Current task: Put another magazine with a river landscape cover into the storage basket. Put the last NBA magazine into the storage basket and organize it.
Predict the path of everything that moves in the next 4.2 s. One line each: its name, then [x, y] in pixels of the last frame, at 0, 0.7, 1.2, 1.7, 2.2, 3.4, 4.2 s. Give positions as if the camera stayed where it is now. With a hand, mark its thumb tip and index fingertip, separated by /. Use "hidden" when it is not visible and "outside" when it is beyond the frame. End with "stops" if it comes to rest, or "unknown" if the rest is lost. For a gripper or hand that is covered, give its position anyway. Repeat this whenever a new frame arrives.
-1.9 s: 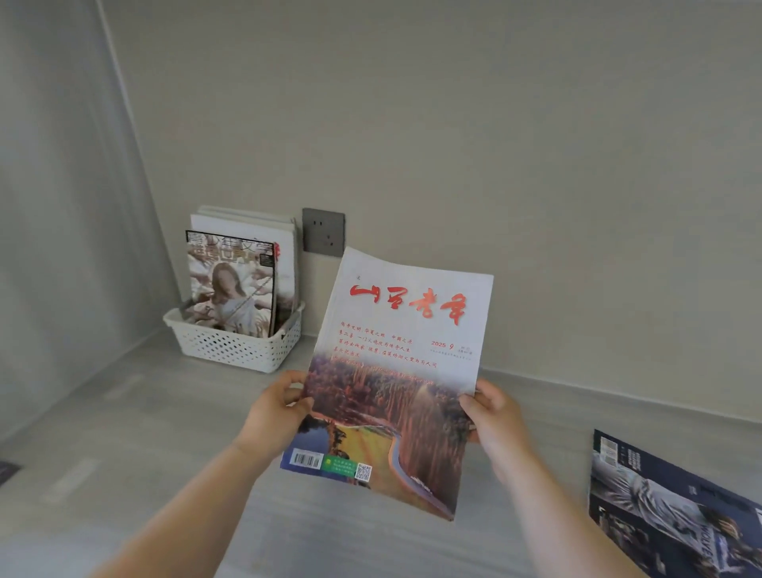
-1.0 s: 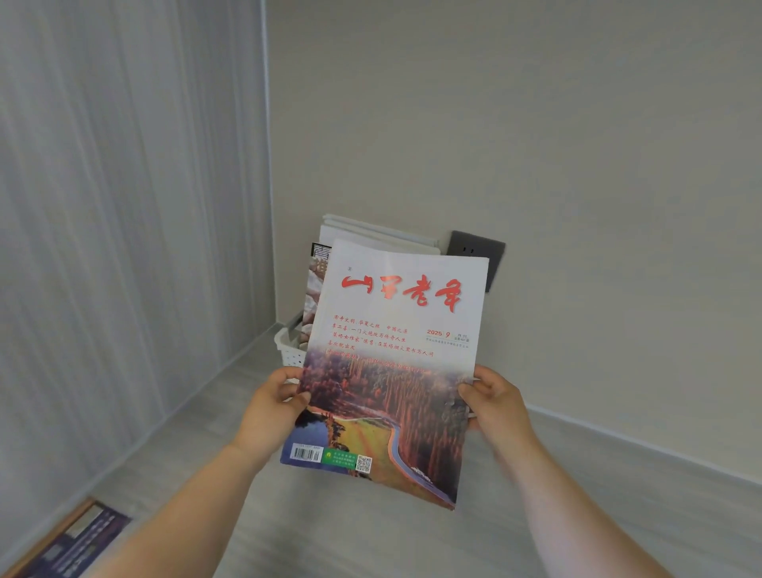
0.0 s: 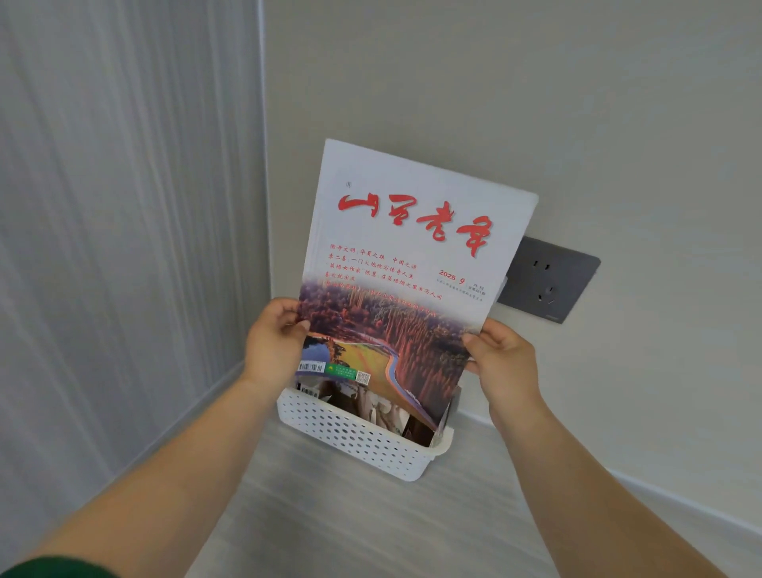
white magazine with river landscape cover: [404, 290] [391, 333] stops
left hand: [303, 320]/[306, 311] [303, 343]/[298, 320] [333, 370]/[336, 352] [579, 562]/[578, 543] outside outside outside
right hand: [461, 330]/[458, 318] [446, 381]/[444, 371] [503, 414]/[495, 395] outside outside outside outside

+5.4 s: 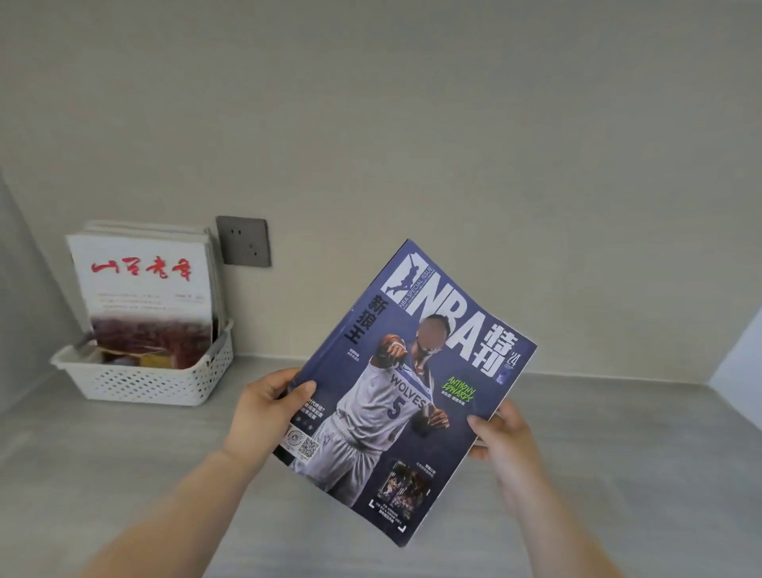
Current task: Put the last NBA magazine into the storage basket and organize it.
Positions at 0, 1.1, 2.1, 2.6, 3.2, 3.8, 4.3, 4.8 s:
dark blue NBA magazine: [402, 387] [206, 294] [208, 324] [218, 325] [222, 335] [113, 436] outside outside
white perforated storage basket: [145, 378] [145, 378] [145, 378] [133, 380] [130, 393] outside outside outside
left hand: [312, 387]/[322, 375] [48, 326]/[52, 309] [78, 336]/[89, 329] [104, 343]/[100, 330] [97, 354]/[82, 360] outside outside outside
right hand: [467, 421]/[468, 405] [188, 277]/[167, 264] [195, 312]/[182, 304] [195, 346]/[210, 346] [197, 346]/[208, 348] [91, 445]/[101, 438] outside outside

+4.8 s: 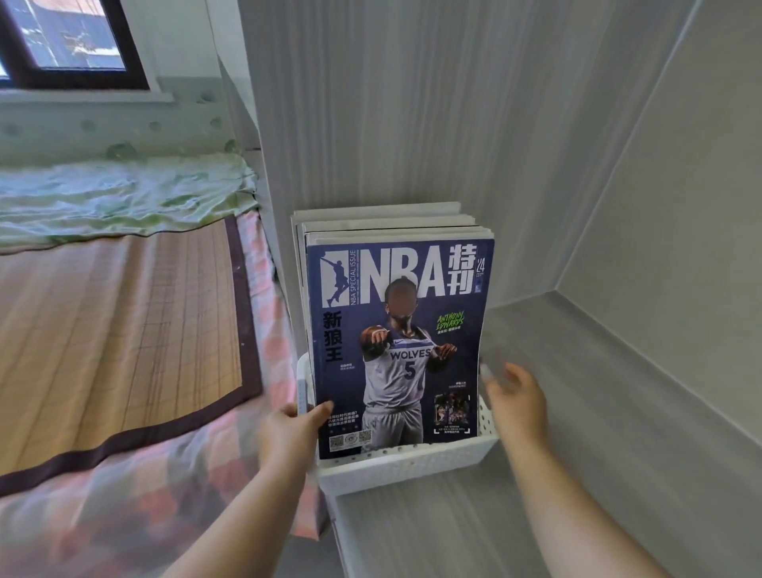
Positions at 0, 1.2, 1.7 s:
dark blue NBA magazine: [399, 347] [394, 306] [381, 313]
white perforated storage basket: [402, 461] [393, 407] [385, 412]
left hand: [331, 399]/[316, 408] [322, 381]/[316, 337] [312, 381]/[308, 344]
right hand: [485, 379]/[501, 363] [471, 363]/[477, 339] [461, 361]/[469, 343]

